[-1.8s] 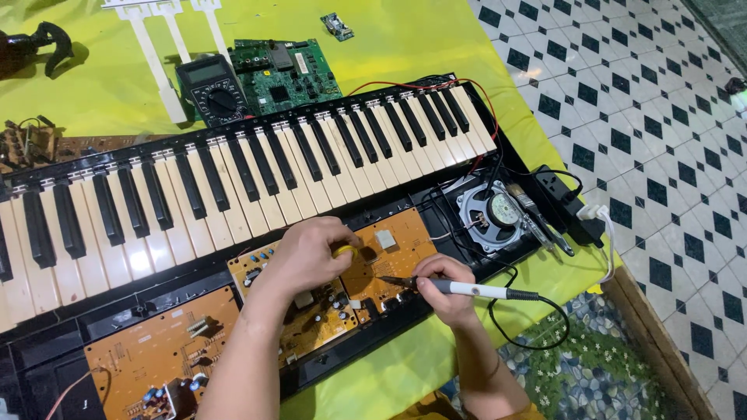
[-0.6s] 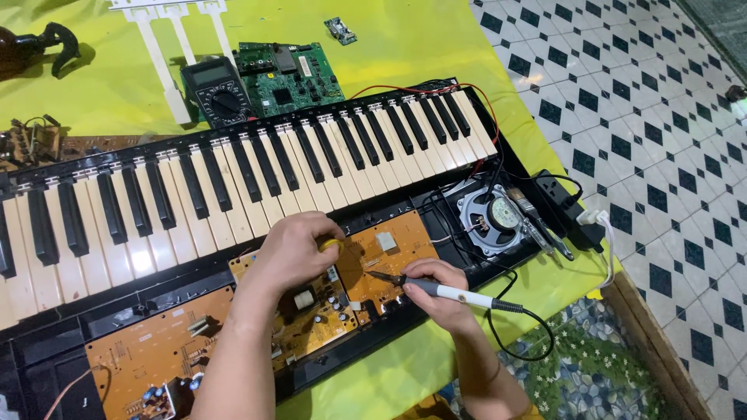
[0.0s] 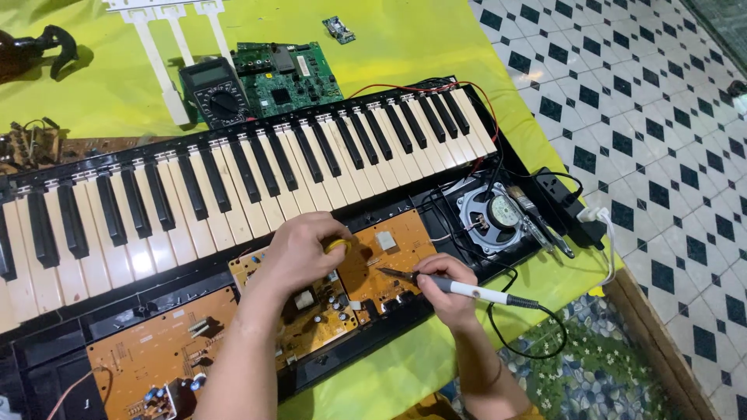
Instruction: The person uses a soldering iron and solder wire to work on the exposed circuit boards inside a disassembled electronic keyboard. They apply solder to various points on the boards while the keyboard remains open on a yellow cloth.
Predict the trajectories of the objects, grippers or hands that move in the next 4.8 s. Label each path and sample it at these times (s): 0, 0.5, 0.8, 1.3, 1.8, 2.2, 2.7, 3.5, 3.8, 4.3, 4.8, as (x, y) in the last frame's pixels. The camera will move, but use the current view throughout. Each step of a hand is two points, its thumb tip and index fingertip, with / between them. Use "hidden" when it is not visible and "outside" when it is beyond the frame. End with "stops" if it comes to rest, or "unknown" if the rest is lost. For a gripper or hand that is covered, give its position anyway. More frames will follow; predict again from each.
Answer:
white and gray soldering iron: (449, 286) (446, 284) (445, 285) (446, 285) (435, 287) (432, 287) (430, 287) (428, 286) (426, 286) (435, 284) (435, 282)
yellow spool of solder wire: (337, 247) (342, 250) (343, 248) (329, 242) (324, 242) (326, 243) (323, 242) (319, 238) (319, 239) (326, 237) (328, 238)
left hand: (339, 246)/(347, 242) (345, 248)/(353, 244) (345, 248)/(354, 245) (333, 242)/(342, 238) (327, 244)/(335, 241) (328, 243)/(336, 239) (325, 242)/(333, 239) (322, 242)/(330, 237) (323, 242)/(331, 238) (328, 238)/(337, 234) (334, 240)/(339, 233)
right hand: (417, 271)/(421, 273) (416, 270)/(419, 273) (415, 270)/(418, 273) (416, 270)/(419, 271) (399, 283)/(406, 276) (396, 285)/(403, 274) (393, 286)/(400, 275) (392, 285)/(400, 273) (392, 285)/(398, 272) (401, 278)/(407, 269) (404, 274)/(410, 267)

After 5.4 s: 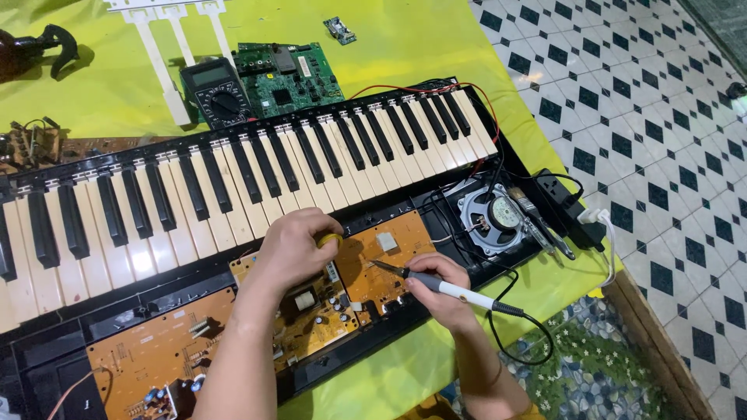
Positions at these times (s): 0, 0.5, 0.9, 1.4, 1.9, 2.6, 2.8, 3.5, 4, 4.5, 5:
white and gray soldering iron: (439, 285) (439, 285) (445, 283) (442, 282) (444, 275) (440, 287) (438, 285) (438, 284) (436, 283) (435, 284) (451, 271)
yellow spool of solder wire: (328, 240) (333, 241) (336, 242) (334, 242) (332, 239) (323, 273) stops
left hand: (333, 242)/(339, 236) (334, 242)/(341, 237) (338, 242)/(344, 236) (336, 243)/(345, 239) (334, 239)/(342, 233) (323, 270)/(332, 266) stops
right hand: (406, 276)/(412, 270) (407, 276)/(412, 271) (412, 272)/(418, 269) (410, 271)/(415, 268) (407, 267)/(411, 259) (403, 288)/(404, 283) (402, 287)/(402, 284) (402, 288)/(402, 283) (400, 287)/(399, 283) (399, 291)/(398, 286) (422, 277)/(422, 261)

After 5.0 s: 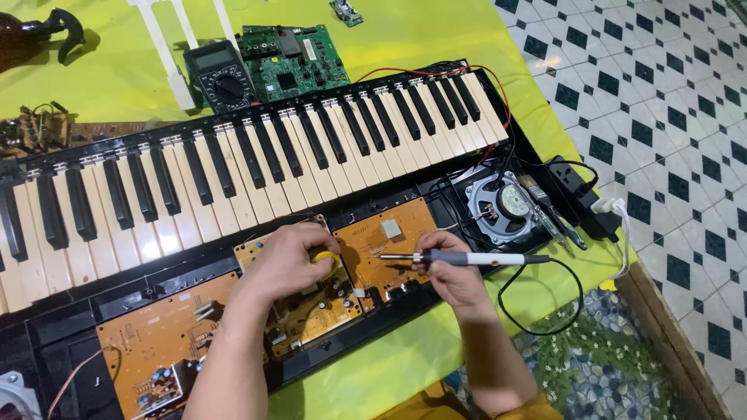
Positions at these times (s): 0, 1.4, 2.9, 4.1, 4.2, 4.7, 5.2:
white and gray soldering iron: (458, 258) (401, 236) (419, 252) (491, 277) (507, 296) (509, 322) (517, 322)
yellow spool of solder wire: (327, 260) (330, 262) (284, 242) outside outside outside outside
left hand: (326, 259)/(335, 254) (332, 260)/(343, 255) (289, 239)/(294, 227) outside outside outside outside
right hand: (428, 263)/(428, 247) (363, 250)/(377, 264) (376, 244)/(382, 238) (463, 267)/(466, 252) (487, 287)/(486, 274) (508, 319)/(513, 297) (510, 315)/(514, 292)

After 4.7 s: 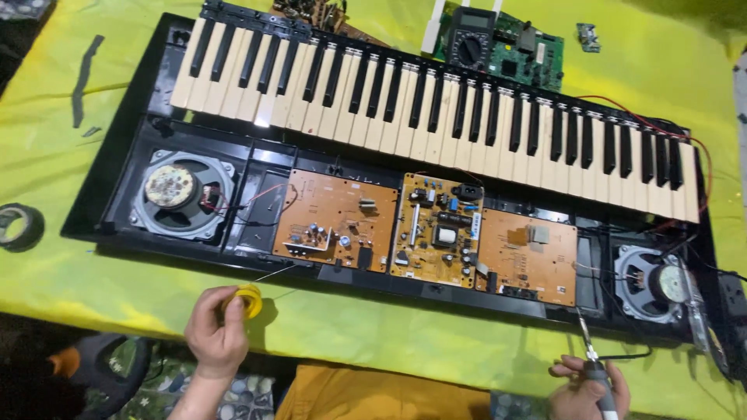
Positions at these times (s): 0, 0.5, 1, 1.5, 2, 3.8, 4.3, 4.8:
white and gray soldering iron: (599, 383) (602, 391) (597, 385) (596, 388) (596, 390) hidden hidden (627, 418)
left hand: (233, 301)/(232, 292) (221, 299)/(215, 290) stops
right hand: (602, 379)/(616, 364) (601, 379)/(611, 364) (588, 369)/(605, 360) (583, 367)/(599, 358) (585, 364)/(598, 355) unknown

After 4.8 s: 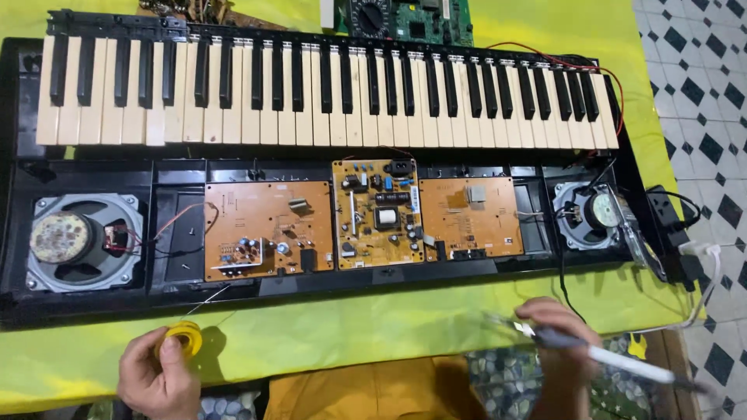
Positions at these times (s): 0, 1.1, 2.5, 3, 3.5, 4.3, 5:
white and gray soldering iron: (580, 348) (563, 324) (565, 321) (581, 326) (517, 209) (476, 219) (473, 218)
yellow spool of solder wire: (183, 339) (181, 333) (186, 333) (171, 335) hidden hidden (378, 152)
left hand: (165, 338)/(158, 332) (164, 335)/(156, 328) (169, 333)/(163, 325) (157, 333)/(145, 330) (383, 161)/(387, 152) (381, 151)/(385, 149) (381, 146)/(383, 145)
right hand: (581, 344)/(536, 324) (570, 311)/(537, 303) (574, 318)/(536, 300) (574, 300)/(557, 305) (474, 202)/(485, 190) (442, 206)/(450, 197) (441, 205)/(449, 196)

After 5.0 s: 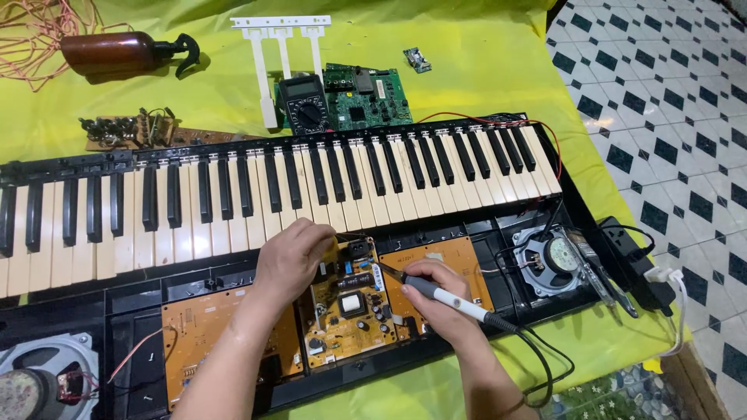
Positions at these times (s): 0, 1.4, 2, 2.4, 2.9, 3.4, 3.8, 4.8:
white and gray soldering iron: (434, 292) (431, 294) (430, 297) (426, 298) (424, 298) (422, 299) (422, 300) (433, 235)
right hand: (401, 284)/(407, 273) (397, 289)/(403, 276) (397, 294)/(401, 278) (395, 293)/(398, 280) (393, 295)/(396, 281) (391, 294)/(394, 281) (390, 295)/(394, 279) (400, 240)/(404, 231)

